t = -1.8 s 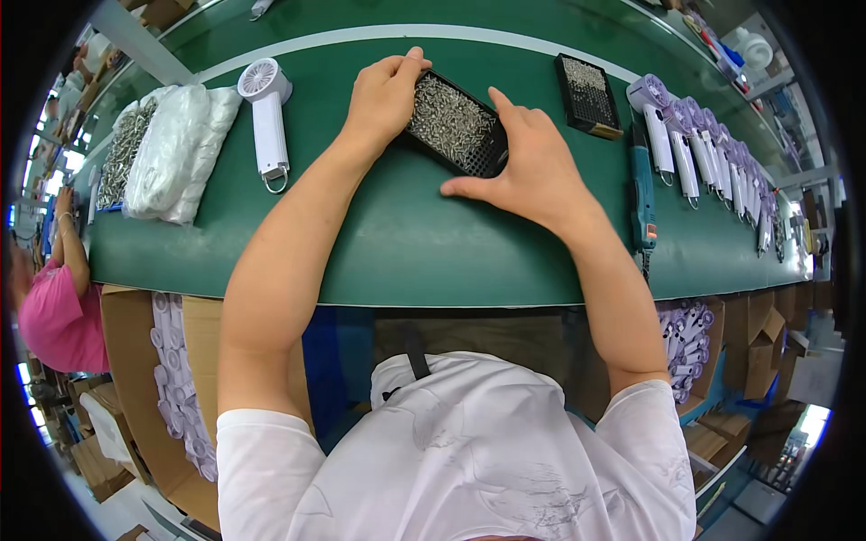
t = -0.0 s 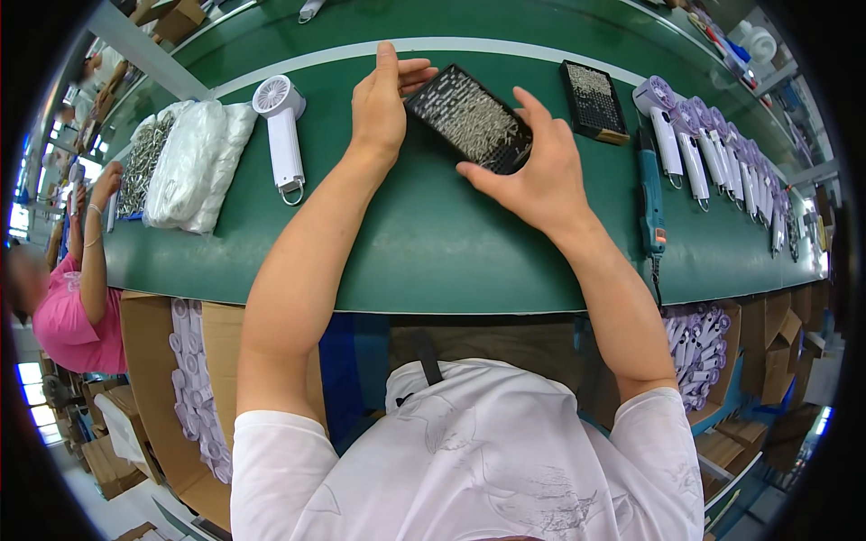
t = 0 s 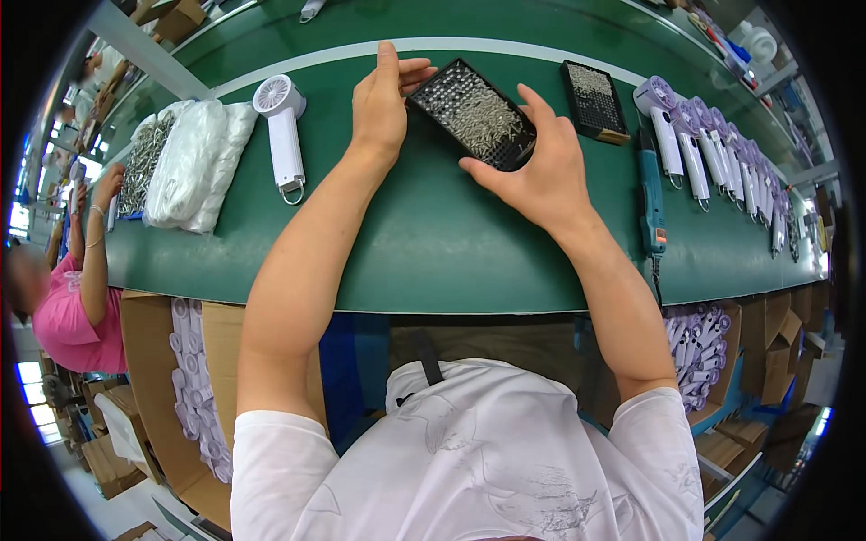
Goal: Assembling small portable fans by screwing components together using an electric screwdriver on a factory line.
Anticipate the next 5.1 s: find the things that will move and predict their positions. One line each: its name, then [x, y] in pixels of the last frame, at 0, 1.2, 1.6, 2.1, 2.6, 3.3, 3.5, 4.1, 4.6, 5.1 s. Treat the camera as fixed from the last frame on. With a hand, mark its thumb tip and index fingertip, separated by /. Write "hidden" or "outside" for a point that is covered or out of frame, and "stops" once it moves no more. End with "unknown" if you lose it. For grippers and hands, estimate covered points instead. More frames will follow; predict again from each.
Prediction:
left hand: [383, 42]/[430, 63] [389, 43]/[428, 66] [402, 43]/[440, 64] [419, 56]/[444, 70] [441, 50]/[444, 62] [441, 47]/[444, 68] [441, 48]/[442, 69] [449, 35]/[452, 68] [458, 28]/[446, 45] [468, 21]/[462, 54]
right hand: [475, 168]/[523, 93] [473, 173]/[517, 95] [472, 174]/[515, 93] [572, 109]/[551, 83] [555, 109]/[529, 91] stops

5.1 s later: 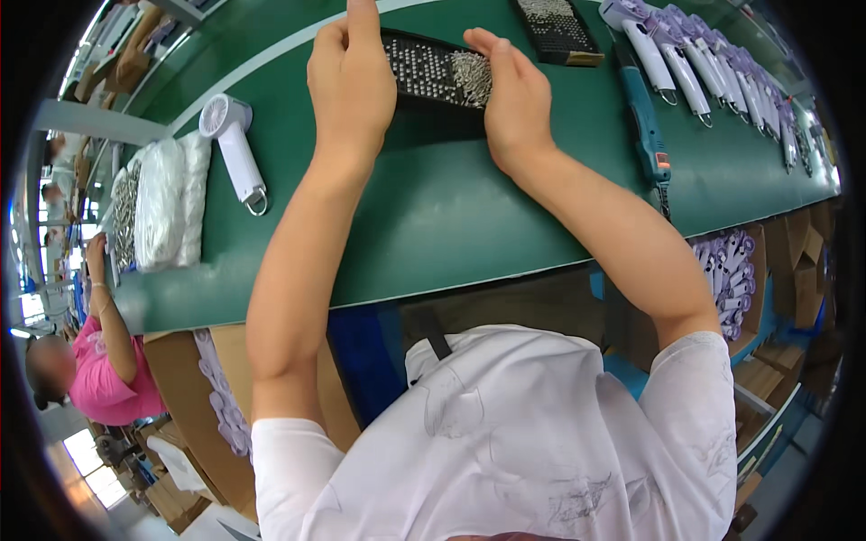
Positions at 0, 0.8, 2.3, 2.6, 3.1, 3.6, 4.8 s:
black screw tray: [433, 72] [428, 101] [436, 104] [450, 113] [449, 115] [449, 115] [479, 73]
teal electric screwdriver: [644, 120] [644, 120] [644, 120] [644, 120] [644, 120] [716, 145] outside
left hand: outside/[377, 22] [409, 52]/[374, 53] [454, 147]/[380, 91] [432, 148]/[367, 112] [253, 144]/[240, 176] [397, 170]/[349, 96] [508, 124]/[442, 30]
right hand: [494, 48]/[468, 42] [478, 46]/[464, 42] [470, 73]/[474, 33] [635, 73]/[621, 47] [651, 124]/[623, 100] [678, 118]/[693, 80] outside

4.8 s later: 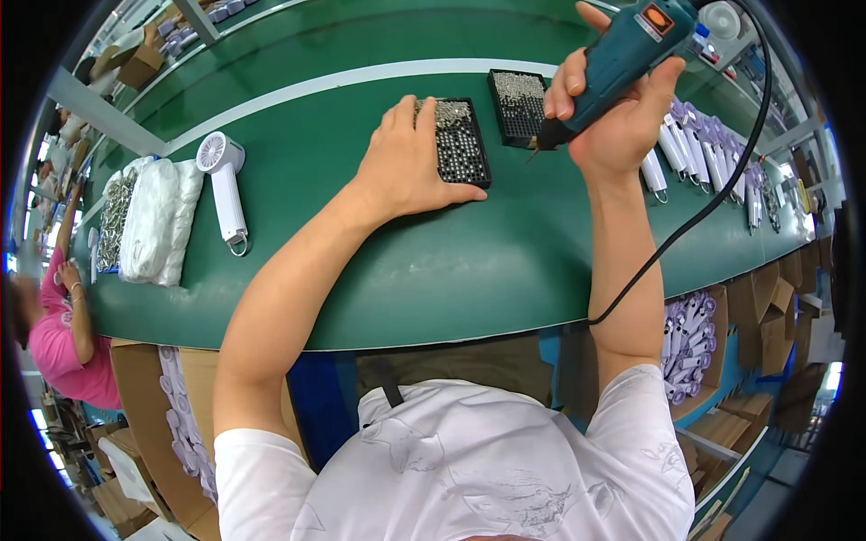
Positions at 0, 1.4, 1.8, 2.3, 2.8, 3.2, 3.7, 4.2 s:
teal electric screwdriver: [618, 61] [592, 75] [588, 75] [602, 76] [580, 79] [571, 76] [562, 76] [556, 73]
white and lavender handheld fan: [225, 189] [225, 189] [225, 189] [225, 189] [231, 185] [269, 163] [310, 133] [372, 145]
left hand: [475, 193]/[428, 98] [443, 211]/[437, 114] [474, 223]/[479, 152] [449, 184]/[440, 124] [250, 200]/[233, 219] [278, 178]/[278, 190] [329, 143]/[338, 153] [407, 170]/[404, 168]
right hand: [684, 56]/[584, 8] [667, 69]/[551, 20] [656, 65]/[545, 31] [601, 43]/[547, 42] [530, 57]/[515, 59] [524, 60]/[514, 65] [508, 66]/[507, 85] [500, 71]/[500, 79]

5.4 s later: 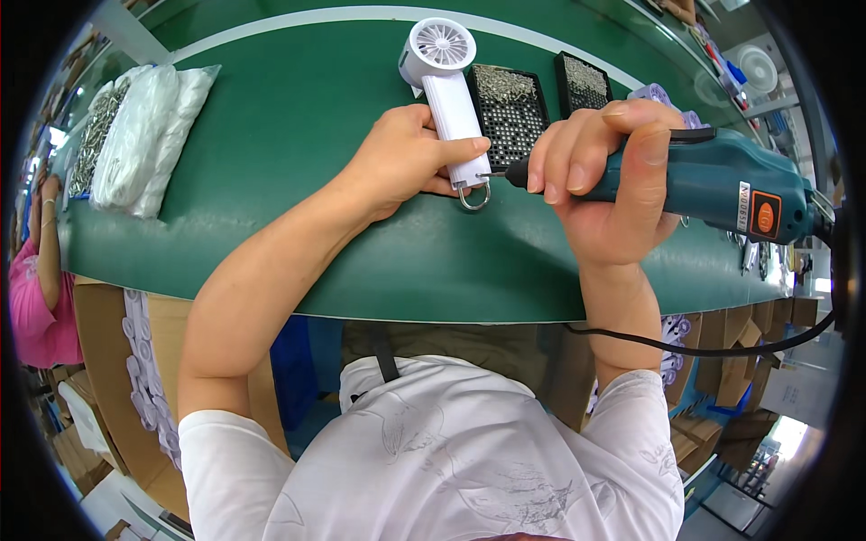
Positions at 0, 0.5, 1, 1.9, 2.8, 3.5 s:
teal electric screwdriver: [683, 176] [653, 176] [636, 173] [478, 122] [583, 102] [680, 108]
white and lavender handheld fan: [452, 105] [448, 102] [448, 100] [384, 215] [413, 227] [451, 223]
left hand: [486, 142]/[466, 141] [485, 143]/[467, 136] [484, 139]/[465, 136] [366, 260]/[345, 236] [420, 197]/[430, 129] [453, 196]/[456, 130]
right hand: [637, 132]/[616, 111] [564, 132]/[583, 122] [549, 139]/[551, 134] [440, 150]/[445, 139] [550, 68]/[531, 94] [648, 70]/[620, 63]

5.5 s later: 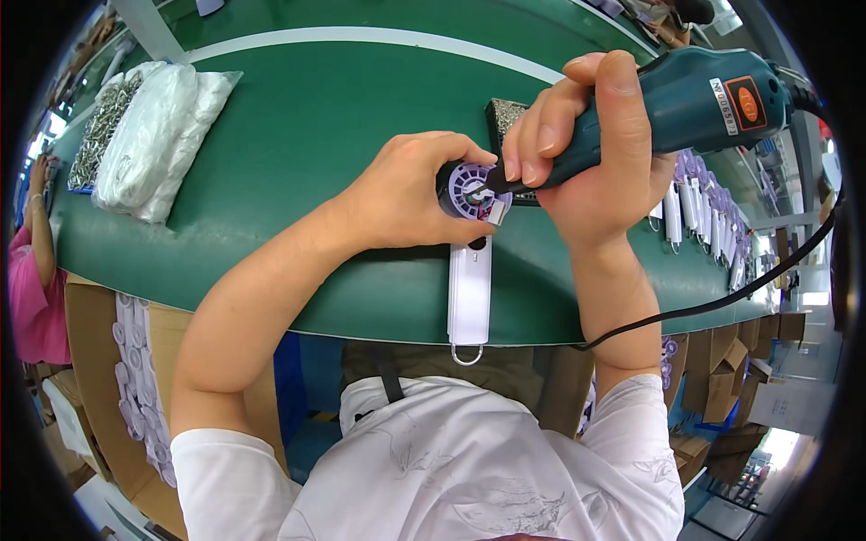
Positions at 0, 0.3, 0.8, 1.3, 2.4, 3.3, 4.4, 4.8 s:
teal electric screwdriver: [656, 115] [643, 114] [574, 85] [743, 157] [706, 158] [729, 161] [657, 129] [584, 68]
left hand: [480, 228]/[484, 166] [478, 229]/[477, 173] [477, 224]/[477, 172] [472, 228]/[482, 167] [464, 236]/[477, 208] [474, 237]/[485, 205] [479, 235]/[488, 206] [481, 234]/[487, 202]
right hand: [635, 78]/[565, 52] [596, 74]/[539, 62] [460, 98]/[463, 121] [725, 120]/[707, 109] [691, 126]/[680, 126] [726, 121]/[704, 109] [609, 85]/[585, 75] [498, 53]/[500, 86]

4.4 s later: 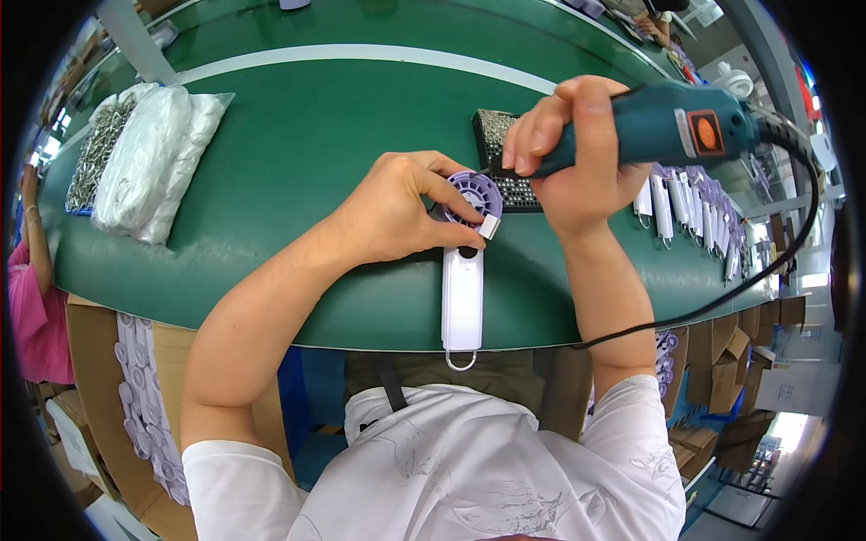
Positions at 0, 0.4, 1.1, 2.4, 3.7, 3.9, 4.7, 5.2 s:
teal electric screwdriver: [636, 128] [561, 75] [681, 162] [648, 140] [667, 135] [620, 134] [560, 126] [640, 191]
white and lavender handheld fan: [464, 261] [465, 260] [458, 261] [457, 257] [463, 256] [457, 259] [451, 259] [452, 247]
left hand: [471, 242]/[478, 213] [472, 242]/[477, 210] [461, 244]/[463, 216] [465, 235]/[469, 203] [473, 235]/[464, 201] [465, 238]/[455, 204] [462, 230]/[457, 200] [456, 224]/[442, 179]
right hand: [586, 90]/[563, 81] [477, 66]/[481, 97] [668, 120]/[644, 119] [605, 110]/[595, 119] [623, 105]/[594, 103] [552, 118]/[543, 130] [491, 135]/[499, 142] [608, 214]/[607, 190]

